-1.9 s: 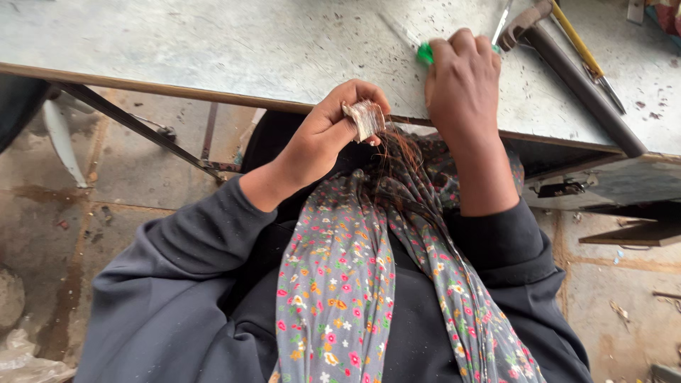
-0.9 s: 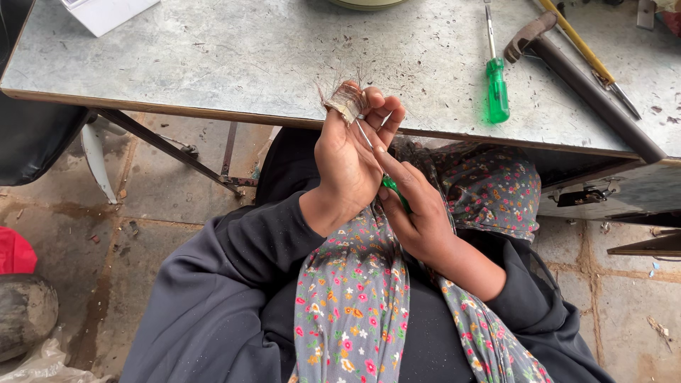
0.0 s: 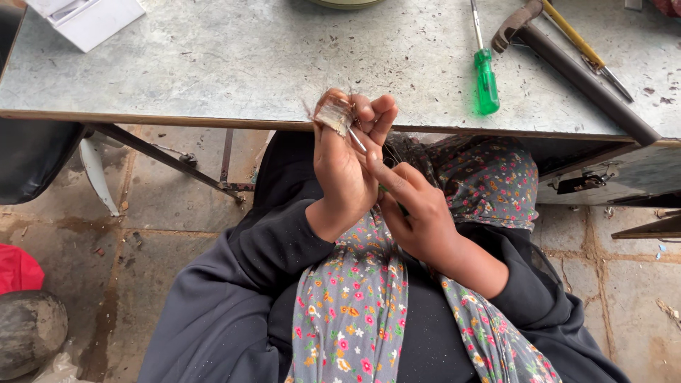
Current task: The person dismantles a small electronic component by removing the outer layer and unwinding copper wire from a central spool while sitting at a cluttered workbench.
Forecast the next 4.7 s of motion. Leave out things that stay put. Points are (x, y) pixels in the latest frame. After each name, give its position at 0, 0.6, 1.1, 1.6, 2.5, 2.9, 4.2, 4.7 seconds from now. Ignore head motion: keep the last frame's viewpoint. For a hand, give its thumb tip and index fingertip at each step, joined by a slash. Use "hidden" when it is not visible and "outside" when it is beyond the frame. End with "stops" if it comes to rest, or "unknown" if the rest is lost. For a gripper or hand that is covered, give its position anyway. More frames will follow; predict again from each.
small spool wound with copper wire: (334, 115) (325, 118) (330, 118) (344, 116) (359, 122) (338, 125) (363, 122) (369, 129)
small green-handled screwdriver: (379, 176) (371, 186) (373, 184) (382, 183) (419, 172) (382, 182) (410, 181) (414, 188)
left hand: (334, 107)/(345, 97) (323, 110)/(334, 102) (328, 110)/(342, 103) (345, 113)/(354, 98) (359, 119)/(368, 108) (328, 103)/(350, 111) (372, 120)/(369, 101) (374, 117)/(383, 106)
right hand: (387, 197)/(372, 157) (385, 207)/(369, 162) (382, 203)/(370, 163) (383, 203)/(375, 159) (419, 184)/(424, 138) (390, 203)/(379, 157) (397, 196)/(404, 143) (399, 198)/(403, 149)

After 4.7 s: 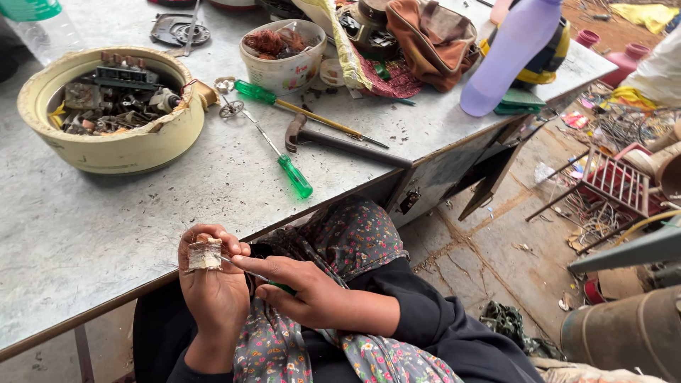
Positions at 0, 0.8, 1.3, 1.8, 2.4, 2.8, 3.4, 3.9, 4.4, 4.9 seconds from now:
small spool wound with copper wire: (204, 254) (237, 244) (244, 249) (241, 259) (201, 270) (213, 266) (210, 271) (187, 272) (221, 273) (177, 274)
small green-handled screwdriver: (266, 280) (289, 275) (288, 282) (284, 280) (256, 295) (257, 284) (249, 280) (241, 291) (243, 278) (236, 294)
left hand: (203, 242)/(207, 229) (233, 236)/(242, 227) (247, 232)/(260, 223) (238, 247)/(256, 235) (188, 258)/(216, 250) (219, 255)/(217, 245) (206, 251)/(226, 254) (172, 256)/(195, 252) (223, 256)/(237, 252) (155, 262)/(189, 245)
right hand: (260, 295)/(236, 257) (282, 289)/(267, 253) (283, 292)/(269, 258) (285, 287)/(266, 255) (256, 308)/(232, 277) (265, 292)/(237, 264) (247, 288)/(228, 259) (236, 300)/(213, 274) (243, 286)/(217, 260) (236, 306)/(202, 278)

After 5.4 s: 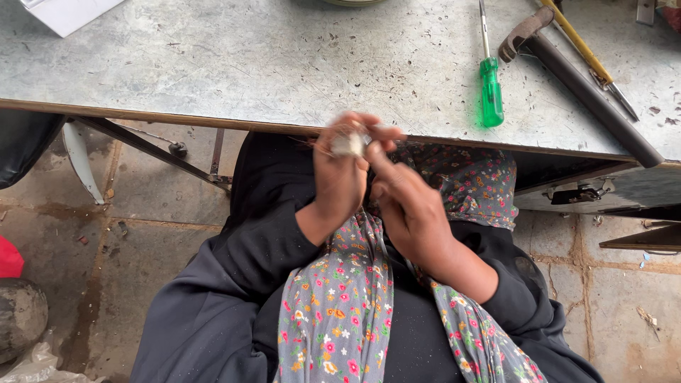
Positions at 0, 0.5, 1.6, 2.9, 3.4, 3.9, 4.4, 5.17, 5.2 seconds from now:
small spool wound with copper wire: (348, 144) (324, 128) (347, 145) (352, 142) (352, 133) (378, 157) (383, 161) (374, 150) (372, 148)
small green-handled screwdriver: (385, 186) (387, 194) (385, 187) (394, 189) (408, 182) (421, 185) (428, 168) (436, 174) (438, 171)
left hand: (366, 140)/(364, 122) (318, 102)/(349, 117) (346, 118)/(369, 137) (359, 115)/(383, 140) (358, 108)/(385, 110) (391, 150)/(408, 117) (399, 157)/(422, 124) (374, 148)/(408, 116) (373, 147)/(405, 113)
right hand: (379, 189)/(370, 147) (377, 200)/(371, 151) (377, 185)/(375, 151) (385, 189)/(390, 154) (395, 176)/(387, 154) (389, 171)/(395, 147) (403, 157)/(407, 155) (403, 165)/(411, 161) (408, 163)/(415, 158)

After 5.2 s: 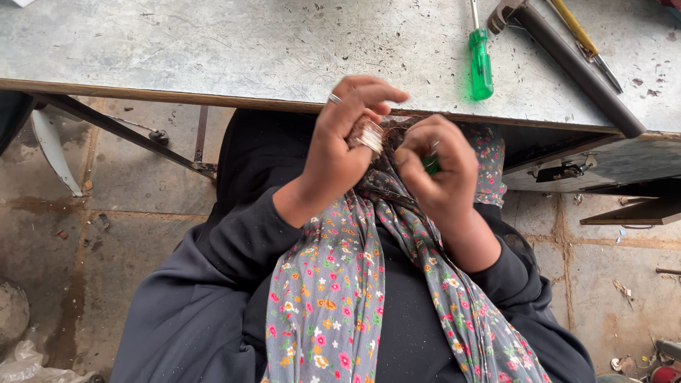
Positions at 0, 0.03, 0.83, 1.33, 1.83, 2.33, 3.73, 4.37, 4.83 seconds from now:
small spool wound with copper wire: (367, 136) (365, 134) (354, 124) (352, 139) (358, 145) (383, 138) (400, 121) (392, 117) (383, 131)
small green-handled screwdriver: (431, 160) (433, 157) (403, 158) (402, 169) (400, 176) (424, 175) (446, 151) (454, 152) (429, 152)
left hand: (366, 135)/(401, 99) (366, 133)/(398, 96) (361, 110)/(379, 92) (382, 122)/(383, 110) (383, 136)/(398, 124) (400, 132)/(414, 104) (398, 127)/(405, 104) (386, 122)/(404, 94) (376, 114)/(406, 105)
right hand: (397, 151)/(405, 147) (402, 149)/(409, 144) (398, 160)/(382, 133) (393, 177)/(374, 149) (387, 181)/(373, 165) (388, 159)/(397, 148) (429, 131)/(428, 131) (436, 156)/(458, 106) (426, 149)/(419, 133)

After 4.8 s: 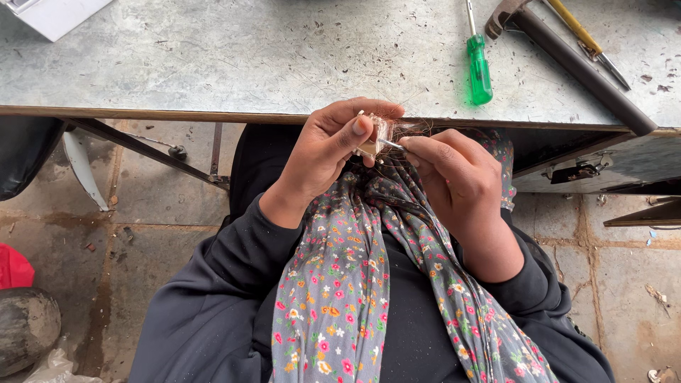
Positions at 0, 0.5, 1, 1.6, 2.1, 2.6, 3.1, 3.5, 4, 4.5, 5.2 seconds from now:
small spool wound with copper wire: (373, 136) (377, 143) (394, 147) (390, 144) (402, 130) (391, 127) (397, 133) (407, 148) (392, 125) (391, 113) (407, 141)
small green-handled screwdriver: (419, 154) (412, 164) (419, 185) (435, 160) (442, 162) (470, 185) (482, 155) (460, 144) (453, 172) (463, 149) (455, 147)
left hand: (364, 120)/(396, 111) (371, 124)/(399, 123) (384, 130)/(422, 130) (391, 135)/(403, 129) (390, 138)/(413, 125) (400, 142)/(388, 122) (398, 153)/(402, 130) (394, 159)/(415, 148) (372, 117)/(404, 119) (371, 116)/(395, 96) (392, 136)/(419, 123)
right hand: (417, 152)/(408, 137) (405, 161)/(398, 147) (413, 167)/(424, 150) (416, 152)/(436, 134) (421, 153)/(442, 127) (468, 165)/(505, 148) (440, 139)/(452, 118) (438, 132)/(437, 131) (441, 175)/(434, 168) (425, 135)/(433, 123) (431, 128)/(436, 125)

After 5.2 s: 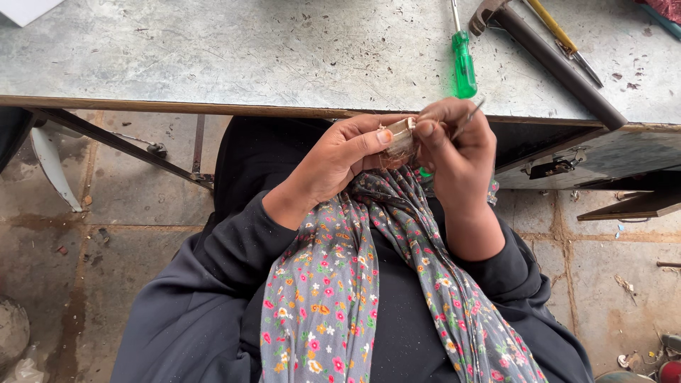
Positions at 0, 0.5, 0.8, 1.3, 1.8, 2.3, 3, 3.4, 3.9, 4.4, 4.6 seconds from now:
small spool wound with copper wire: (399, 138) (371, 114) (369, 110) (371, 114) (382, 122) (376, 111) (394, 128) (391, 125) (384, 110) (395, 125) (398, 127)
small green-handled screwdriver: (447, 144) (460, 137) (417, 153) (423, 151) (434, 150) (438, 161) (439, 163) (431, 166) (449, 144) (448, 138) (442, 151)
left hand: (384, 132)/(411, 120) (359, 116)/(380, 81) (360, 125)/(372, 78) (371, 137)/(368, 89) (372, 129)/(384, 93) (372, 129)/(372, 80) (392, 144)/(404, 106) (370, 124)/(393, 102) (368, 115)/(380, 84) (391, 138)/(396, 117) (403, 149)/(392, 138)
right hand: (423, 125)/(428, 122) (433, 143)/(447, 88) (412, 156)/(398, 118) (417, 148)/(398, 118) (405, 150)/(417, 108) (424, 140)/(420, 107) (413, 146)/(414, 137) (411, 162)/(402, 152) (440, 113)/(437, 102) (414, 123)/(419, 120) (417, 128)/(422, 127)

